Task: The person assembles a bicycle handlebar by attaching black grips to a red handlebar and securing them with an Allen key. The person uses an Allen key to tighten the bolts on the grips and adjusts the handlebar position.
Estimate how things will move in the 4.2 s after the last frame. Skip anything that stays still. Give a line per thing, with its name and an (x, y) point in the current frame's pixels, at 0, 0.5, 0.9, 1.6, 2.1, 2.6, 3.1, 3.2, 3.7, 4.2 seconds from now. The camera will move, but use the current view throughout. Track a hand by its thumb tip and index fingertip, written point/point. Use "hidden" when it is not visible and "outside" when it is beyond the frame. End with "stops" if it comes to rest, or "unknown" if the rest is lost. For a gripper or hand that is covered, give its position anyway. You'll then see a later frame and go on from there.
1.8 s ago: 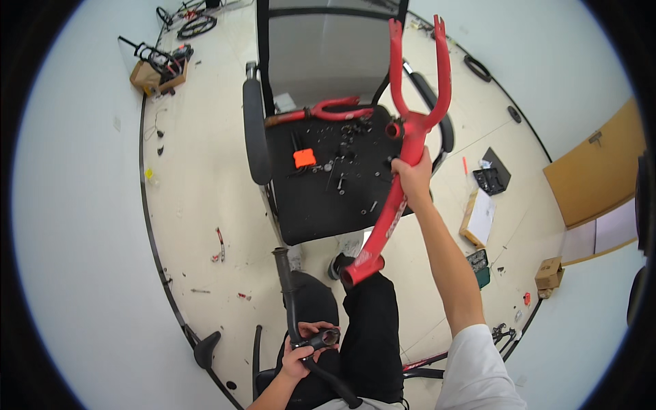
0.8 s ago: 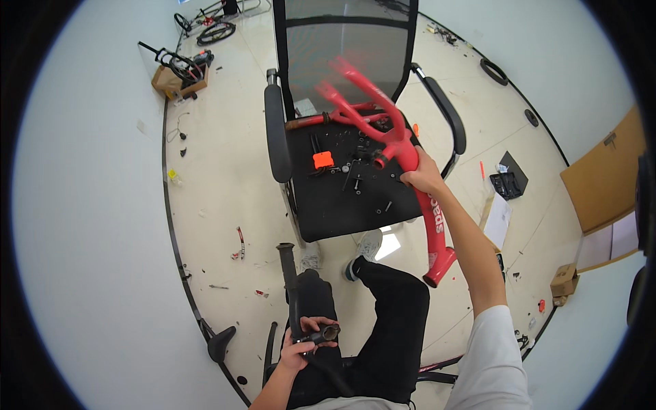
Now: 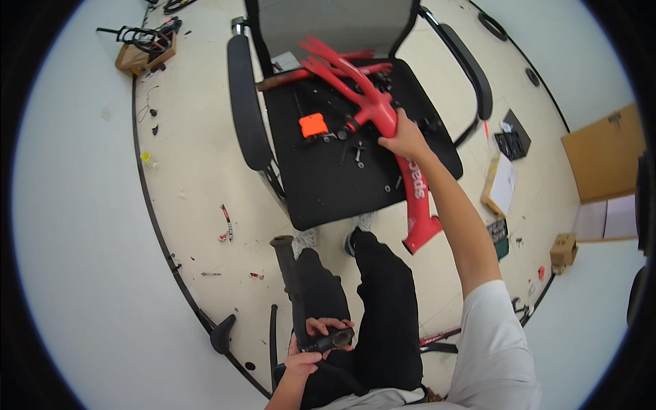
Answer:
red bicycle fork: (305, 72) (305, 72) (305, 72) (305, 72) (305, 72) (305, 72) (305, 72) (305, 72) (330, 62) (376, 18)
black handlebar with stem: (312, 348) (317, 344) (304, 346) (309, 344) (322, 340) (317, 338) (314, 340) (308, 343) (281, 321) (292, 321)
left hand: (319, 355)/(325, 333) (326, 349)/(332, 329) (313, 351)/(317, 330) (322, 344)/(318, 328) (335, 341)/(332, 324) (334, 336)/(331, 314) (333, 345)/(325, 323) (325, 347)/(319, 325) (294, 337)/(295, 309) (309, 326)/(305, 307)
right hand: (381, 141)/(397, 115) (396, 188)/(406, 170) (370, 168)/(380, 151) (394, 243)/(397, 235) (386, 243)/(389, 235) (412, 238)/(413, 235) (418, 153)/(420, 145) (397, 108)/(399, 102) (337, 81)/(343, 72) (388, 34)/(400, 29)

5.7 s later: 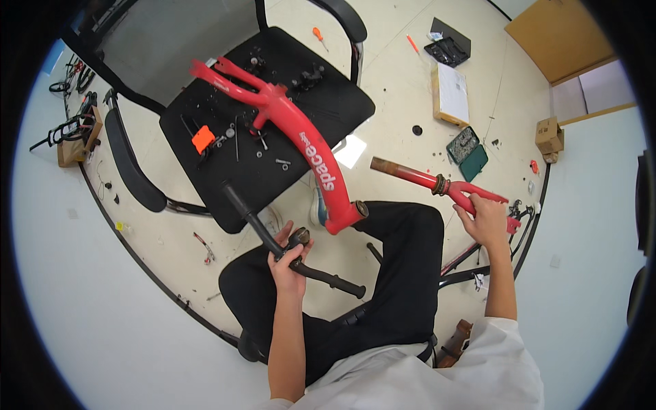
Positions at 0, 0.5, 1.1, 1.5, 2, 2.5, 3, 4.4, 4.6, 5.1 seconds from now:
red bicycle frame: (292, 123) (292, 123) (292, 123) (300, 127) (313, 128) (290, 129) (281, 130) (288, 131) stops
red bicycle fork: (451, 189) (433, 196) (424, 186) (413, 197) (376, 196) (324, 217) (302, 226) (304, 229) stops
black handlebar with stem: (288, 256) (315, 252) (321, 250) (292, 273) (280, 276) (238, 282) (236, 293) (241, 284) (243, 284) (242, 291)
left hand: (301, 247)/(290, 226) (329, 252)/(323, 245) (337, 254)/(330, 247) (308, 273)/(302, 269) (297, 283)/(291, 274) (260, 286)/(251, 274) (259, 304)/(245, 288) (267, 295)/(257, 272) (267, 294)/(258, 274) (270, 298)/(253, 284)
right hand: (458, 207)/(471, 207) (450, 209)/(463, 204) (449, 195)/(459, 187) (435, 205)/(438, 193) (386, 199)/(393, 195) (326, 223)/(332, 221) (302, 236)/(306, 231) (300, 241)/(305, 238) (305, 247)/(305, 244) (301, 240)/(303, 235)

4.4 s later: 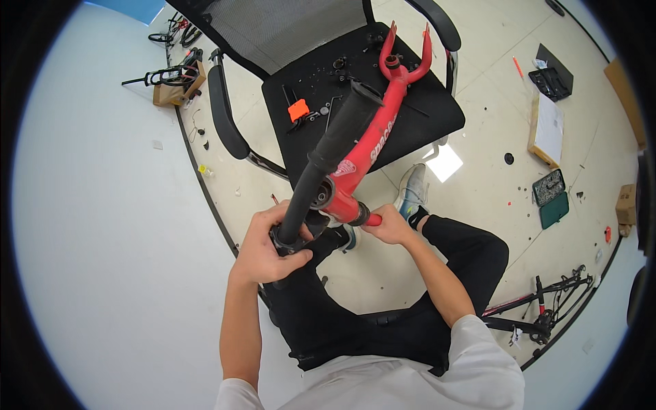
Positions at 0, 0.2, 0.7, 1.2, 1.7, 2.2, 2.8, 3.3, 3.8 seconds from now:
red bicycle frame: (382, 125) (385, 125) (385, 124) (381, 127) (379, 123) (380, 124) (390, 123) (400, 109) (403, 119)
red bicycle fork: (371, 218) (371, 223) (374, 221) (372, 221) (372, 221) (374, 221) (382, 222) (382, 216) (381, 210)
black handlebar with stem: (288, 238) (290, 238) (286, 244) (262, 230) (294, 243) (313, 247) (335, 248) (370, 223) (416, 218)
left hand: (307, 256)/(306, 233) (308, 256)/(307, 235) (308, 260)/(299, 242) (284, 231)/(271, 221) (303, 240)/(306, 210) (315, 255)/(326, 192) (292, 255)/(319, 212) (378, 222)/(375, 205) (398, 218)/(384, 202)
right hand: (364, 228)/(370, 227) (365, 235)/(367, 233) (364, 227)/(368, 223) (363, 229)/(364, 222) (364, 228)/(368, 226) (367, 230)/(370, 225) (368, 231)/(371, 228) (377, 224)/(381, 229) (370, 207)/(395, 166)

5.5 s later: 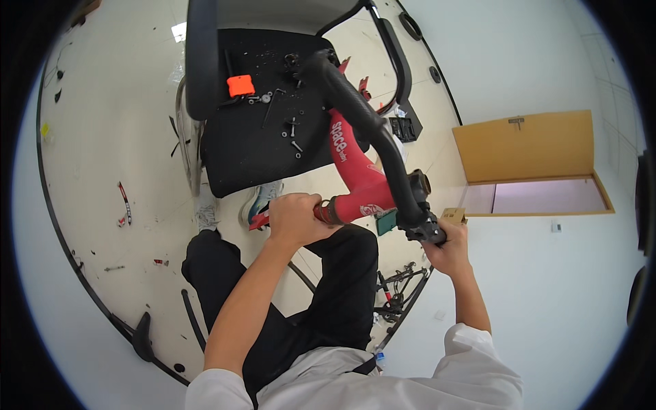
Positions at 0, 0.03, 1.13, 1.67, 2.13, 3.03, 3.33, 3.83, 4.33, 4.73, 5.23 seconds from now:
red bicycle frame: (346, 149) (348, 148) (345, 125) (348, 138) (342, 136) (347, 152) (351, 147) (353, 143) (346, 145) (363, 140) (362, 136)
red bicycle fork: (321, 212) (320, 211) (309, 214) (308, 213) (314, 214) (324, 216) (332, 213) (348, 213) (334, 210) (317, 213) (264, 189)
black handlebar with stem: (420, 223) (421, 223) (403, 215) (376, 227) (350, 243) (409, 229) (424, 215) (438, 191) (428, 193) (458, 173) (351, 171)
left hand: (341, 219)/(316, 212) (339, 218)/(314, 212) (331, 225)/(316, 211) (334, 221)/(311, 217) (321, 224)/(311, 215) (341, 221)/(317, 215) (347, 221)/(321, 213) (356, 224)/(337, 216) (356, 219)/(335, 205) (336, 209)/(314, 191) (305, 240)/(297, 241)
right hand: (425, 239)/(431, 236) (425, 240)/(431, 236) (430, 218)/(413, 163) (403, 253)/(413, 243) (381, 278)/(396, 262) (390, 310)/(399, 297) (368, 200)/(384, 182) (382, 188)/(394, 174) (372, 183)/(385, 174) (408, 173)/(418, 163) (401, 167)/(411, 160)

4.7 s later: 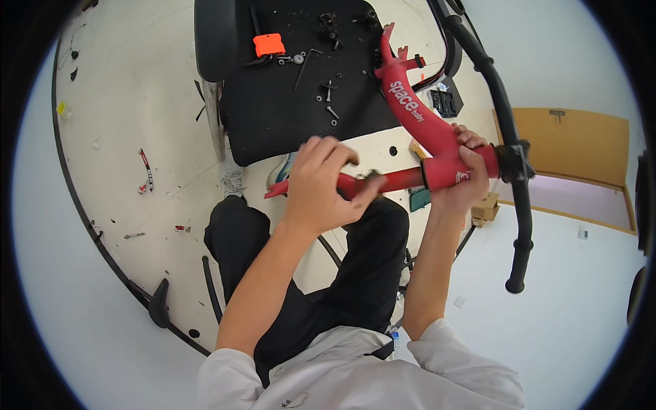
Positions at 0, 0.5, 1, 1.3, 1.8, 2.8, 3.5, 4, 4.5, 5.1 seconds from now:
red bicycle frame: (412, 111) (408, 106) (414, 115) (443, 120) (355, 98) (365, 87) (367, 92) (370, 102) (373, 85) (343, 85)
red bicycle fork: (354, 188) (297, 156) hidden hidden hidden hidden hidden (337, 159) (332, 166) (309, 186)
black handlebar with stem: (515, 163) (395, 144) hidden hidden hidden hidden hidden hidden hidden hidden
black headset ring: hidden hidden hidden hidden hidden hidden hidden hidden (416, 158) (401, 125)
left hand: (376, 186)/(353, 164) (338, 212)/(329, 213) (330, 177)/(331, 183) (339, 209)/(322, 165) (287, 191)/(269, 173) (316, 197)/(314, 184) (321, 207)/(313, 194) (324, 167)/(315, 163) (322, 114)/(308, 107) (300, 118)/(283, 121)
right hand: (460, 154)/(471, 144) (452, 146)/(463, 139) (427, 170)/(439, 161) (369, 168)/(394, 155) (353, 184)/(352, 165) (332, 159)/(337, 153) (337, 152)/(340, 144) (385, 170)/(389, 172) (399, 164)/(408, 150) (402, 132)/(389, 118)

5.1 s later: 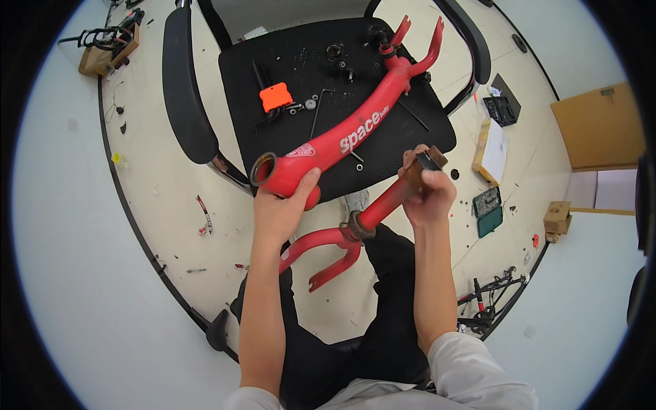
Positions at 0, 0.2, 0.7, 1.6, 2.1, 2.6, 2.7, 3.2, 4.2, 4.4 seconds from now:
red bicycle frame: (354, 129) (354, 134) (354, 132) (354, 132) (354, 132) (359, 121) (360, 108) (446, 75) (426, 117) (424, 114)
red bicycle fork: (355, 230) (355, 229) (367, 216) (359, 188) (373, 200) (366, 219) (368, 218) (370, 187) (353, 198) (357, 195)
black headset ring: (428, 162) (427, 152) (435, 138) (368, 175) (383, 183) (366, 217) (371, 221) (374, 199) (389, 194) (378, 188)
left hand: (314, 173)/(305, 175) (312, 202)/(303, 213) (352, 238)/(326, 239) (340, 218)/(323, 219) (349, 227)/(327, 223) (299, 163)/(276, 158) (304, 133)/(270, 124) (442, 62)/(396, 36) (345, 200)/(339, 195) (356, 190)/(347, 196)
right hand: (428, 172)/(416, 155) (430, 156)/(415, 147) (458, 135)/(421, 127) (347, 171)/(342, 173) (365, 184)/(358, 183) (352, 224)/(353, 226) (355, 227)/(358, 228) (356, 195)/(362, 193) (365, 178)/(406, 148) (404, 182)/(446, 142)

